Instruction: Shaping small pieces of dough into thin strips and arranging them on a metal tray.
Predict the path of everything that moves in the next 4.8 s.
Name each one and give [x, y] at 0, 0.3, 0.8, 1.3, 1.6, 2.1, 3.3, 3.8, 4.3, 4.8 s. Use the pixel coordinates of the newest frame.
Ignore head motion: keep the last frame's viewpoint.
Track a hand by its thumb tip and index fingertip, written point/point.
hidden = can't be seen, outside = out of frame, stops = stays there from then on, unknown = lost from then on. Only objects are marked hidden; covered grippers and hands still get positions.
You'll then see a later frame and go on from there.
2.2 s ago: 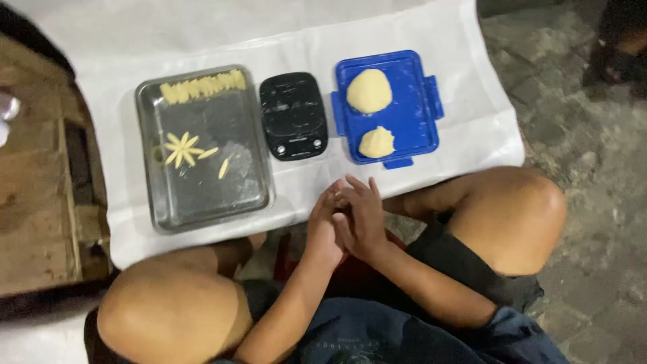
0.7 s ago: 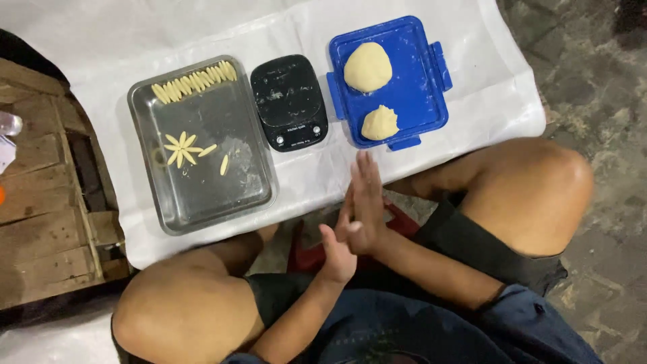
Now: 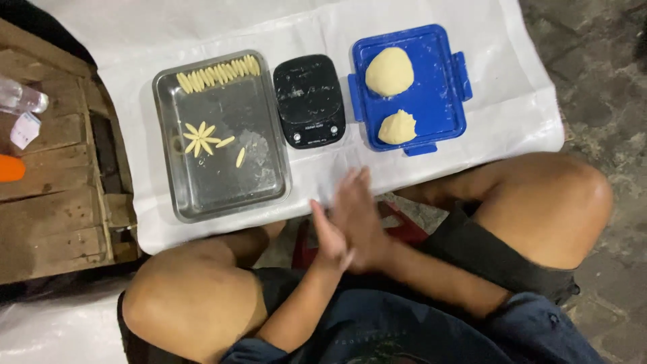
left hand: [315, 187]/[357, 175] [321, 193]/[357, 174] [316, 199]/[350, 169] [334, 203]/[367, 181] [315, 192]/[354, 171] [305, 177]/[356, 165] [290, 189]/[339, 165] [298, 182]/[344, 163] [305, 187]/[345, 163] [299, 185]/[340, 162]
right hand: [345, 265]/[337, 197] [344, 247]/[350, 180] [344, 227]/[341, 177] [348, 221]/[350, 181] [337, 247]/[339, 186] [331, 255]/[320, 193] [330, 275]/[317, 209] [323, 282]/[314, 214] [323, 263]/[319, 206] [321, 255]/[322, 191]

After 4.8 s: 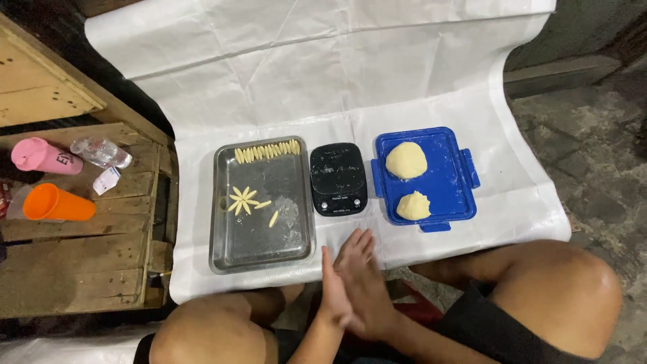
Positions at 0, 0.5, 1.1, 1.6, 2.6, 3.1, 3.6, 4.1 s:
small dough strip: hidden hidden hidden hidden [331, 254] [252, 232] [287, 235] [275, 224]
left hand: [326, 247]/[362, 230] [327, 247]/[367, 233] [321, 246]/[362, 231] [317, 245]/[361, 231] [323, 239]/[329, 237] [266, 226]/[257, 219] [294, 236]/[286, 226] [295, 256]/[286, 235]
right hand: [342, 310]/[347, 252] [347, 312]/[351, 256] [341, 338]/[333, 275] [338, 340]/[328, 273] [408, 242]/[411, 212] [396, 240]/[398, 215] [388, 240]/[391, 218] [378, 249]/[380, 225]

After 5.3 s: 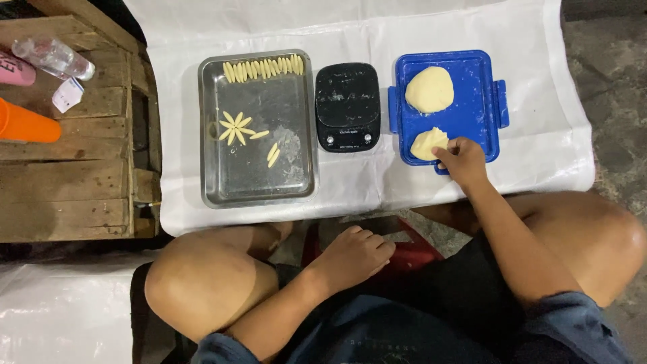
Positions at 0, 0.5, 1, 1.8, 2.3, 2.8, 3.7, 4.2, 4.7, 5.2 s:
smaller dough lump: [429, 145] [429, 144] [429, 144] [368, 226] [369, 224] [347, 201] [366, 192] [425, 143] [429, 138] [429, 138]
small dough strip: hidden hidden hidden hidden hidden [395, 152] [356, 84] [356, 84] hidden hidden
left hand: [390, 258]/[380, 255] [384, 256]/[381, 247] [380, 256]/[382, 241] [385, 223]/[369, 220] [382, 220]/[380, 215] [354, 190]/[350, 186] [359, 183]/[359, 183] [373, 189]/[367, 182] [355, 172]/[358, 170] [366, 178]/[375, 176]
right hand: [434, 148]/[447, 151] [436, 150]/[443, 152] [435, 150]/[444, 150] [378, 226]/[379, 213] [382, 218]/[383, 212] [397, 149]/[395, 149] [365, 196]/[366, 185] [431, 136]/[442, 134] [350, 97]/[347, 79] [371, 173]/[371, 171]

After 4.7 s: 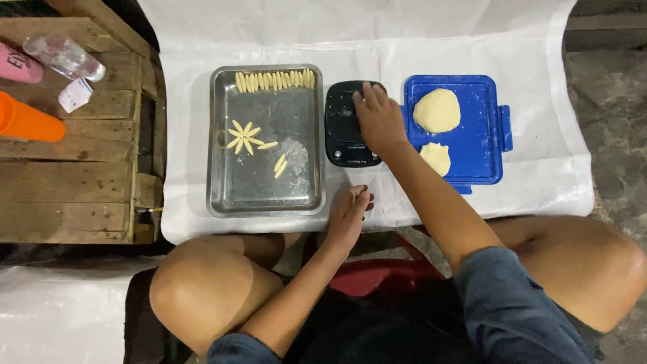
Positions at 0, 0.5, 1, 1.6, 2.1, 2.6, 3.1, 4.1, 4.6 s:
left hand: [364, 189]/[365, 187] [375, 196]/[382, 194] [400, 210]/[413, 222] [389, 230]/[410, 205] [356, 209]/[397, 197] [367, 211]/[394, 198] [343, 196]/[399, 192] [341, 199]/[393, 192] [345, 224]/[380, 205]
right hand: [359, 114]/[358, 97] [379, 192]/[379, 189] [415, 232]/[438, 182] [372, 299]/[370, 222] [370, 289]/[371, 227] [400, 232]/[407, 202] [400, 264]/[414, 190] [362, 272]/[375, 207] [365, 271]/[372, 203]

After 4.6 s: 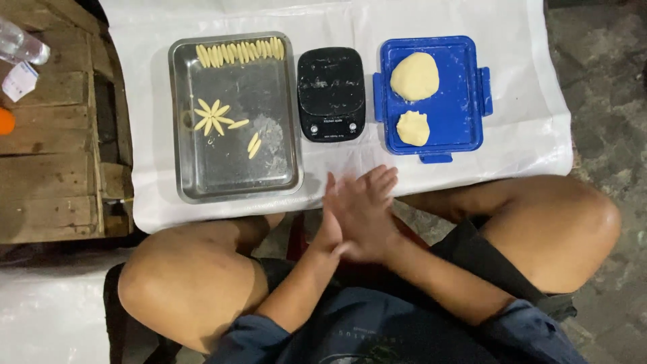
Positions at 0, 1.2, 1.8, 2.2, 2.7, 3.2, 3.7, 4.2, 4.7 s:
left hand: [323, 202]/[358, 179] [355, 184]/[366, 164] [362, 180]/[364, 180] [366, 182]/[367, 184] [375, 196]/[384, 187] [361, 207]/[375, 175] [342, 208]/[379, 177] [341, 214]/[373, 177] [316, 184]/[370, 166]
right hand: [344, 248]/[349, 178] [365, 190]/[361, 182] [364, 183]/[359, 178] [366, 182]/[361, 180] [365, 218]/[365, 165] [348, 286]/[340, 214] [368, 261]/[376, 192] [377, 256]/[378, 180] [387, 219]/[385, 156]

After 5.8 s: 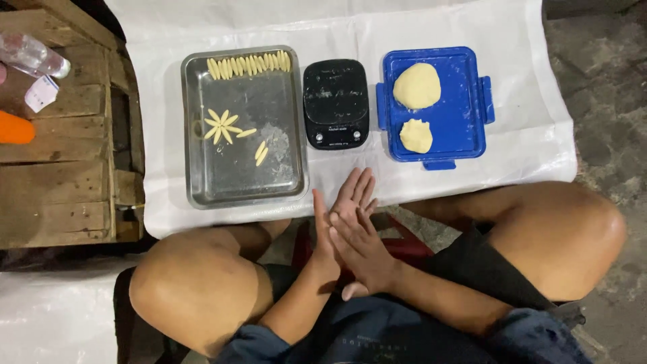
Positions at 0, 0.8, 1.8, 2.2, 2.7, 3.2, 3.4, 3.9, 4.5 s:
small dough strip: hidden hidden hidden [348, 213] [236, 153] [255, 149] [252, 149] [254, 147] [268, 145]
left hand: [315, 190]/[363, 168] [313, 190]/[358, 165] [327, 173]/[371, 170] [330, 190]/[350, 194] [241, 160]/[246, 146] [254, 153]/[253, 139] [251, 155]/[249, 148] [252, 153]/[251, 151] [250, 166]/[240, 154]
right hand: [336, 299]/[336, 214] [339, 294]/[333, 222] [340, 261]/[338, 198] [375, 236]/[371, 167] [370, 199]/[364, 173] [358, 199]/[352, 180] stops

